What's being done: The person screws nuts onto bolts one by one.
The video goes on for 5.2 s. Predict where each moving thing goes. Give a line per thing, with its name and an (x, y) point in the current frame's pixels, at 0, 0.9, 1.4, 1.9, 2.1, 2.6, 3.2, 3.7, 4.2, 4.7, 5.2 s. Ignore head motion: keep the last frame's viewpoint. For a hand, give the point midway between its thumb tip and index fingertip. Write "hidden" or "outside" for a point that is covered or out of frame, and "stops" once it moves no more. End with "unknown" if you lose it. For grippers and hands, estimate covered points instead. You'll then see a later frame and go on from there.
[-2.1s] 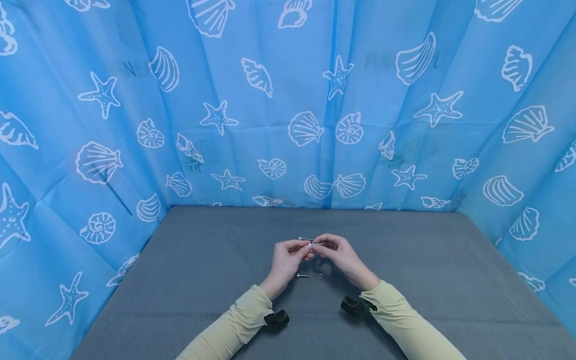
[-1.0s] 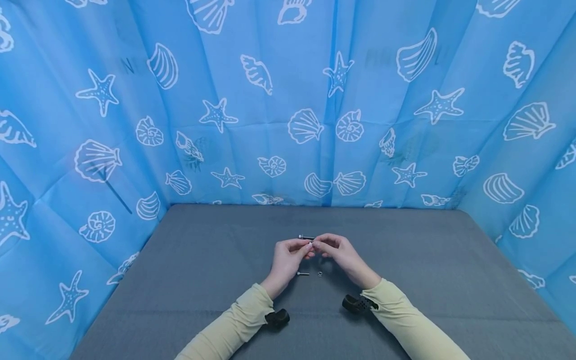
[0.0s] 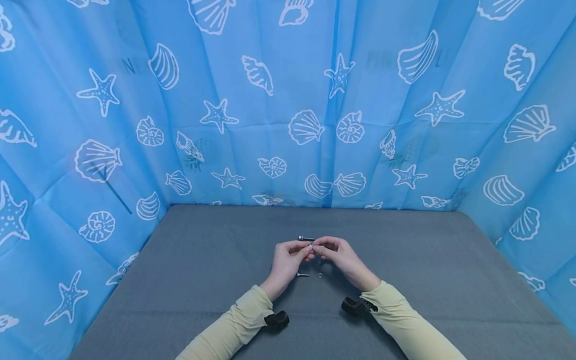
left hand: (317, 246) (317, 245) (317, 246) (318, 247) (316, 246) (313, 248) (310, 245) (309, 244) (309, 244) (305, 244) (305, 253)
right hand: (319, 245) (319, 245) (318, 245) (318, 247) (319, 247) (321, 249) (319, 246) (318, 245) (318, 244) (323, 247) (328, 256)

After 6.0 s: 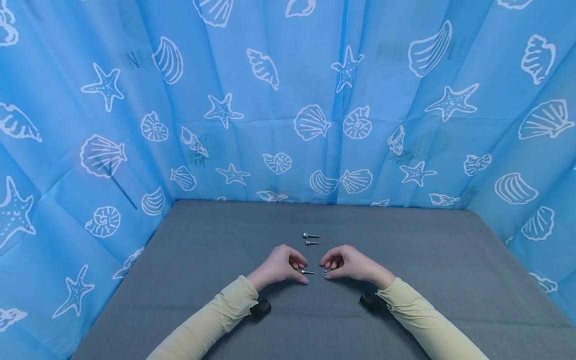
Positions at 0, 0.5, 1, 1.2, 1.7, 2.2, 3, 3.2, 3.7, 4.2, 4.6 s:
small silver bolt: (307, 272) (307, 272) (307, 271) (308, 266) (310, 251) (315, 244) stops
small silver nut: (325, 272) (325, 272) (324, 272) (325, 268) (324, 250) (321, 243) stops
left hand: (314, 272) (312, 273) (312, 272) (312, 266) (314, 252) (317, 245) stops
right hand: (329, 271) (329, 273) (330, 273) (331, 269) (329, 251) (326, 243) stops

